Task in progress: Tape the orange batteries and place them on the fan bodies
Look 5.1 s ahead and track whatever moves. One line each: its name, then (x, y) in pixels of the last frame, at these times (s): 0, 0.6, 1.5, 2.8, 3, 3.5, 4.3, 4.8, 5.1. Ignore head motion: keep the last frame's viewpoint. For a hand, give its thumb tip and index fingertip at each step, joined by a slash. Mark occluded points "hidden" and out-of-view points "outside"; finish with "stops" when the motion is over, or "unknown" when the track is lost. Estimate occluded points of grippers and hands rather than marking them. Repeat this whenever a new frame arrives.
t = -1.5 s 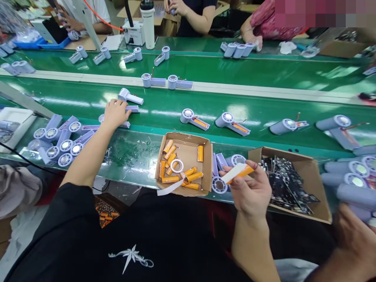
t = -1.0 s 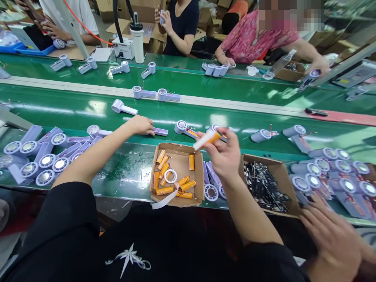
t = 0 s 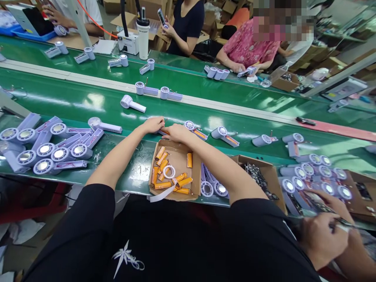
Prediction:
orange battery: (165, 131) (169, 134) (177, 127) (198, 132) stops
lavender fan body: (159, 129) (165, 135) (173, 127) (191, 129) stops
small white tape roll: (169, 172) (169, 172) (169, 172) (160, 170) (157, 174) (159, 176) (167, 179) (156, 167) (165, 173)
left hand: (163, 124)/(163, 125) (170, 126)/(169, 127) (173, 119)/(173, 119) (159, 177)/(162, 176) (153, 178)/(161, 179) (157, 182)/(163, 182) (164, 185)/(171, 184) (157, 178)/(160, 174) (178, 193)/(166, 180)
right hand: (163, 137)/(162, 131) (171, 135)/(171, 133) (181, 129)/(180, 128) (175, 209)/(182, 217) (176, 194)/(176, 192) (179, 183)/(176, 183) (187, 172)/(178, 169) (181, 183)/(181, 165) (182, 185)/(191, 174)

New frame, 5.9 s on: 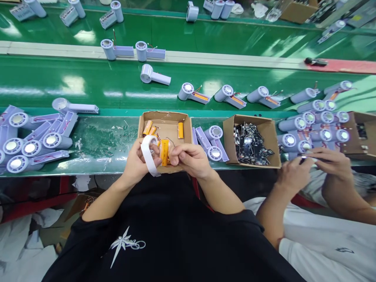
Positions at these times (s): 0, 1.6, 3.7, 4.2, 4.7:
small white tape roll: (149, 146) (161, 159) (167, 143) stops
orange battery: (164, 152) (182, 154) (183, 143) (181, 141) (179, 142)
lavender fan body: (154, 76) (154, 76) (154, 76) (192, 71) (166, 94)
left hand: (165, 161)/(152, 146) (156, 164)/(161, 164) unknown
right hand: (176, 155)/(167, 154) (185, 153)/(175, 142) (177, 149)/(182, 138) (174, 147)/(176, 136) (171, 148)/(173, 137)

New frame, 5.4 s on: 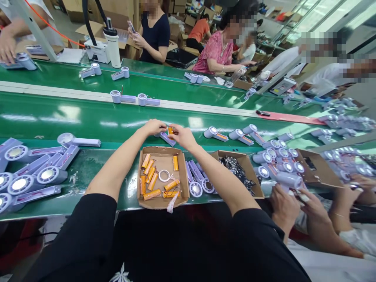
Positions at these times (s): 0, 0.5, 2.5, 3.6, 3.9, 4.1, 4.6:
small white tape roll: (164, 175) (164, 175) (164, 175) (164, 175) (164, 175) (164, 175) (155, 174)
orange battery: (171, 130) (168, 137) (175, 119) (184, 138) stops
lavender fan body: (164, 136) (165, 135) (174, 129) (187, 144) stops
left hand: (165, 130)/(166, 131) (169, 131)/(170, 131) (167, 126)/(168, 124) (115, 160)/(116, 152) (113, 158)/(113, 156) (143, 174)/(141, 171) (154, 183)/(156, 179)
right hand: (169, 137)/(168, 127) (167, 141)/(167, 137) unknown

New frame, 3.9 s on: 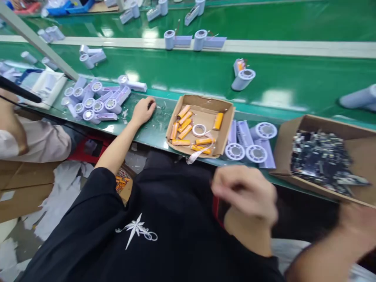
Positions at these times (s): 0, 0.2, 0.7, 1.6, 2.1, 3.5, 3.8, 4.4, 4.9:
small white tape roll: (199, 130) (199, 130) (190, 118) (172, 134) (184, 143) (191, 138) stops
orange battery: (218, 121) (218, 121) (218, 121) (216, 109) (211, 127) (276, 116) (268, 150) (244, 155) (230, 160)
lavender fan body: (132, 84) (132, 84) (132, 84) (132, 84) (132, 84) (132, 84) (133, 82) (156, 96) (143, 97)
left hand: (154, 103)/(154, 102) (177, 118)/(176, 117) (185, 126)/(188, 124) (163, 137)/(175, 140) (175, 144)/(190, 148) (186, 119)/(188, 117) (142, 87)/(138, 81) (160, 97)/(160, 91) (147, 101)/(148, 95)
right hand: (199, 158)/(198, 152) (212, 140)/(213, 140) (211, 149)/(208, 144) (223, 112)/(218, 109) (213, 139)/(214, 131) (278, 117)/(316, 111) (261, 152)/(289, 151) (240, 155)/(258, 147) (228, 160)/(239, 151)

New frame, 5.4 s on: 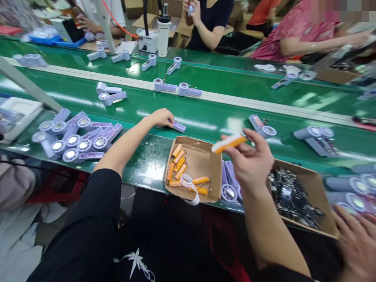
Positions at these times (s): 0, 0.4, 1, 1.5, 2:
orange battery: (229, 143) (185, 119) (185, 125) (187, 127) (198, 127)
lavender fan body: (173, 125) (175, 125) (179, 126) (183, 127) (190, 124)
left hand: (171, 127)/(171, 126) (177, 117)/(177, 120) (183, 117)/(181, 117) (188, 118)/(186, 118) (185, 188)/(187, 185)
right hand: (222, 149)/(240, 134) (184, 125)/(181, 117) (184, 125)/(183, 126) (184, 133)/(183, 130) (192, 192)/(198, 198)

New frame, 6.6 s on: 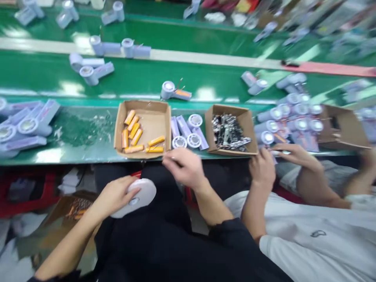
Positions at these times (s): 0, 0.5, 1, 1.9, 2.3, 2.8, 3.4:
orange battery: (183, 94) (187, 90) (189, 93) (183, 105) stops
lavender fan body: (175, 92) (179, 91) (182, 91) (174, 103) stops
large white tape roll: (135, 197) (133, 186) (132, 186) (130, 192) stops
left hand: (140, 186)/(141, 182) (136, 174)/(137, 172) (136, 177)/(137, 175) (138, 181)/(137, 183) (141, 182)/(138, 187) (143, 183)/(140, 187) (143, 182)/(141, 187)
right hand: (167, 155)/(163, 151) (180, 91)/(182, 92) (186, 91)/(190, 86) (144, 180)/(147, 183) (147, 180)/(147, 185) (148, 181)/(148, 185) (145, 179)/(146, 185)

